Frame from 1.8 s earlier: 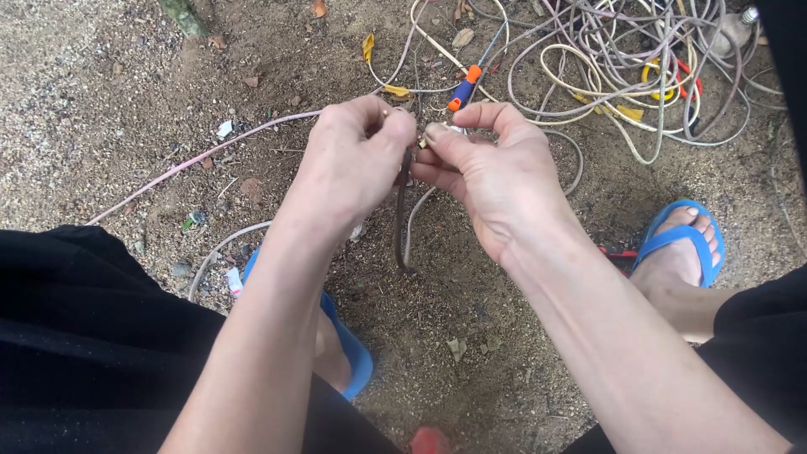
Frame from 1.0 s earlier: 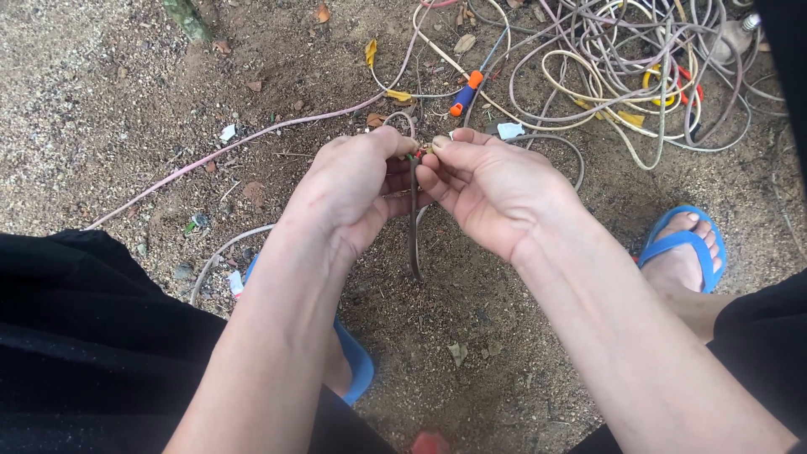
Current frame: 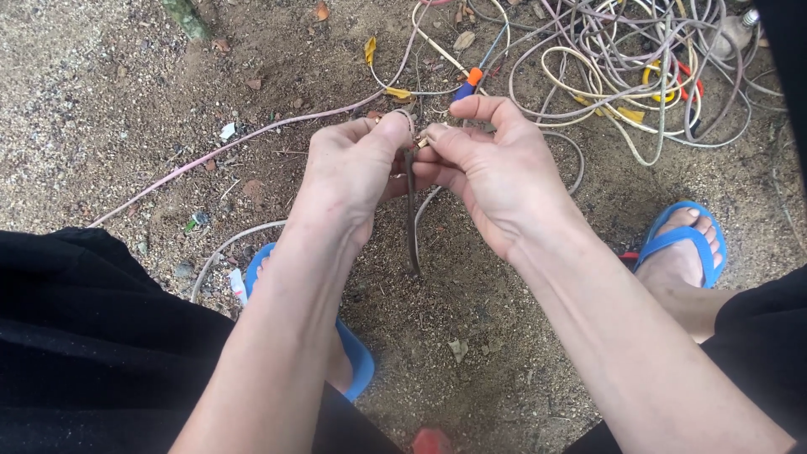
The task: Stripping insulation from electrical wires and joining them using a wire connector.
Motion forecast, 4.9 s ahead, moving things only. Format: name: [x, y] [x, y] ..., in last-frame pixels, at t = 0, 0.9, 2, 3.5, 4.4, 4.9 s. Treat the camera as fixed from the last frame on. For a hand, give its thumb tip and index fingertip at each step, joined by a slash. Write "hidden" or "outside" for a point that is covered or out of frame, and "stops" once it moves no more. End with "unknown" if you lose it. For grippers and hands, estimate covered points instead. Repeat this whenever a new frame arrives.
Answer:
grey-brown electrical cable with stripped ends: [411, 199] [417, 204] [458, 215] [456, 231] [458, 230] [446, 242]
left hand: [409, 123]/[408, 137] [408, 148]/[413, 157] [396, 149]/[396, 152] [387, 142]/[406, 161] [419, 118]/[411, 138] [408, 128]/[393, 150]
right hand: [433, 131]/[454, 110] [436, 134]/[457, 118] [412, 155]/[414, 157] [410, 142]/[413, 142] [415, 147]/[414, 148] [402, 159]/[406, 163]

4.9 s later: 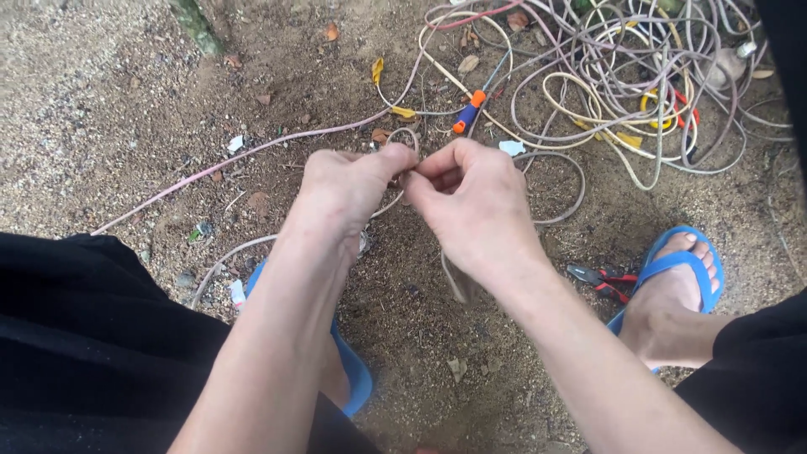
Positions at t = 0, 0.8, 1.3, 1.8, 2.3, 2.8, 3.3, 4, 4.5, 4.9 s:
grey-brown electrical cable with stripped ends: [449, 265] [436, 252] [440, 253] [458, 220] [443, 225] [440, 231] [449, 210] [452, 218] [453, 236] [449, 255]
left hand: [415, 153]/[399, 173] [422, 156]/[418, 178] [425, 154]/[436, 178] [439, 145]/[440, 156] [423, 148]/[425, 168] [425, 144]/[422, 168] [422, 143]/[430, 142] [418, 152]/[425, 155] [428, 166]/[415, 184] [411, 210]/[406, 212]
right hand: [409, 182]/[412, 187] [432, 173]/[423, 179] [441, 176]/[437, 182] [449, 160]/[451, 162] [440, 174]/[441, 171] [434, 171]/[425, 171] [444, 157]/[438, 152] [429, 165]/[429, 151] [409, 180]/[421, 157] [413, 212]/[408, 192]

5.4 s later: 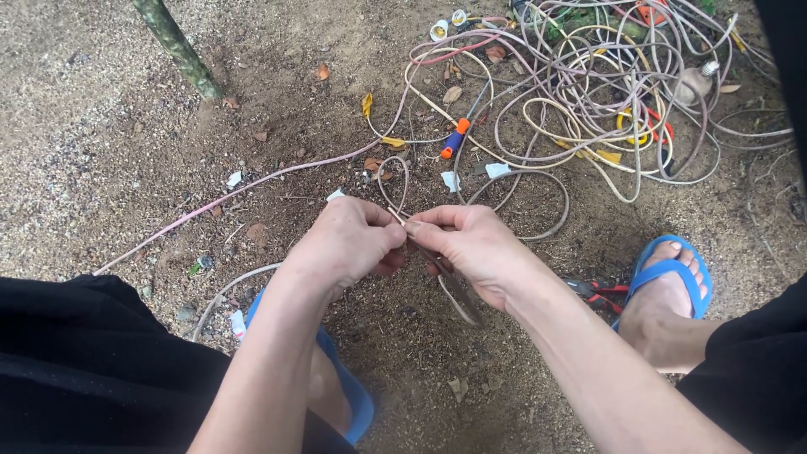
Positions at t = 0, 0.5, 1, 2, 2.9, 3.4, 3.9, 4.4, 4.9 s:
grey-brown electrical cable with stripped ends: [443, 271] [440, 274] [441, 272] [442, 244] stops
left hand: [410, 239]/[409, 240] [407, 242]/[405, 249] [406, 234]/[406, 243] [423, 197]/[428, 207] [413, 185]/[420, 195] [415, 190]/[419, 191] [419, 181]/[424, 191] [416, 183]/[417, 187] [420, 175]/[421, 190]
right hand: [404, 230]/[404, 227] [402, 231]/[403, 233] [406, 227]/[403, 229] [424, 164]/[424, 176] [432, 177]/[427, 182] [433, 175]/[431, 178] [435, 174]/[429, 182] [439, 170]/[436, 180] [429, 172]/[437, 179]

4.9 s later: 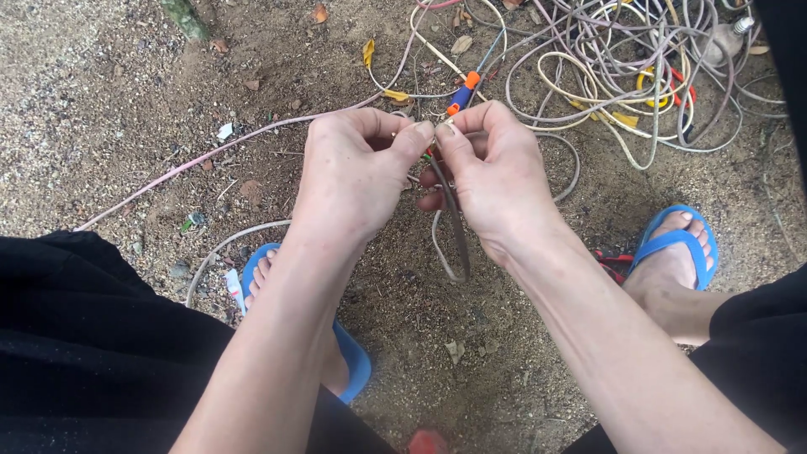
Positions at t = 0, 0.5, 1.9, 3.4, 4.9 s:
grey-brown electrical cable with stripped ends: [450, 204] [443, 205] [451, 205] [402, 240] [418, 202]
left hand: [428, 128]/[428, 146] [414, 114]/[405, 146] [434, 121]/[431, 136] [400, 110]/[386, 149] [434, 140]/[426, 136]
right hand: [437, 125]/[446, 133] [430, 136]/[435, 139] [438, 126]/[454, 122] [402, 193]/[404, 188] [443, 132]/[438, 128]

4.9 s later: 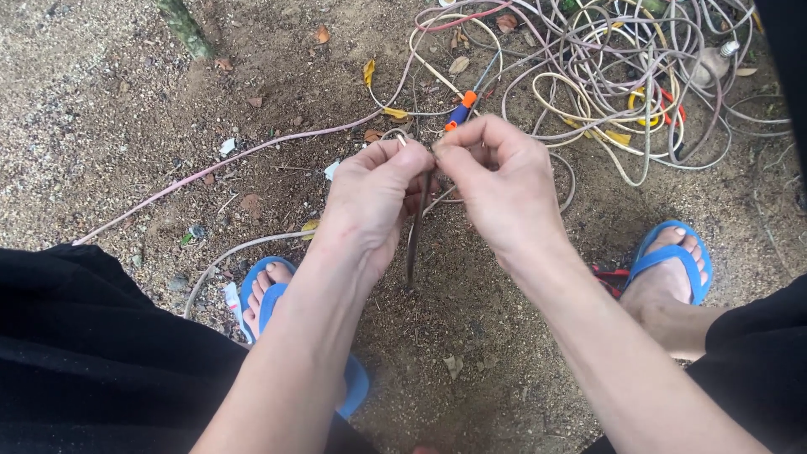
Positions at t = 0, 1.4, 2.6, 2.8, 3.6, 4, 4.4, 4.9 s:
grey-brown electrical cable with stripped ends: [419, 217] [405, 204] [415, 208] [417, 207] [419, 227] [412, 230] [417, 234] [422, 227]
left hand: [434, 158]/[427, 154] [419, 143]/[407, 142] [428, 149]/[414, 144] [431, 158]/[419, 150] [429, 179]/[419, 173] [429, 186]/[417, 179] [433, 188]/[426, 184] [429, 181]/[422, 177]
right hand: [444, 151]/[438, 147] [440, 145]/[442, 152] [437, 154]/[431, 160] [433, 161]/[427, 165] [433, 181]/[429, 184] [435, 184]/[431, 185] [449, 201]/[441, 199] [441, 180]/[435, 182]

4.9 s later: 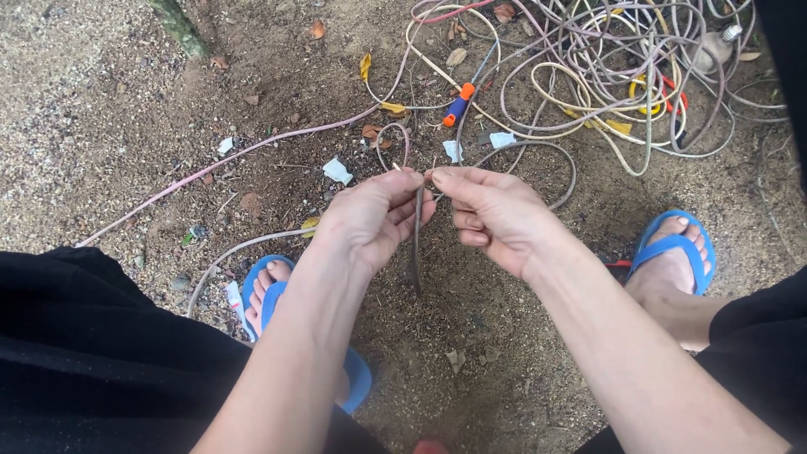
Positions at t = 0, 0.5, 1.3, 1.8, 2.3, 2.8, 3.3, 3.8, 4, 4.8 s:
grey-brown electrical cable with stripped ends: [417, 224] [422, 222] [415, 222] [416, 223] [416, 223] [399, 218] stops
left hand: [424, 178]/[417, 173] [432, 172]/[431, 168] [412, 172]/[413, 173] [416, 174]/[416, 172] [418, 175]/[417, 171] [417, 166]/[409, 158] stops
right hand: [435, 176]/[429, 178] [438, 171]/[438, 171] [434, 172]/[429, 172] [425, 175]/[427, 173] [432, 172]/[434, 170] [456, 167]/[443, 173] [433, 175]/[430, 180] [434, 172]/[433, 177] [432, 175]/[436, 181] [472, 182]/[465, 177]

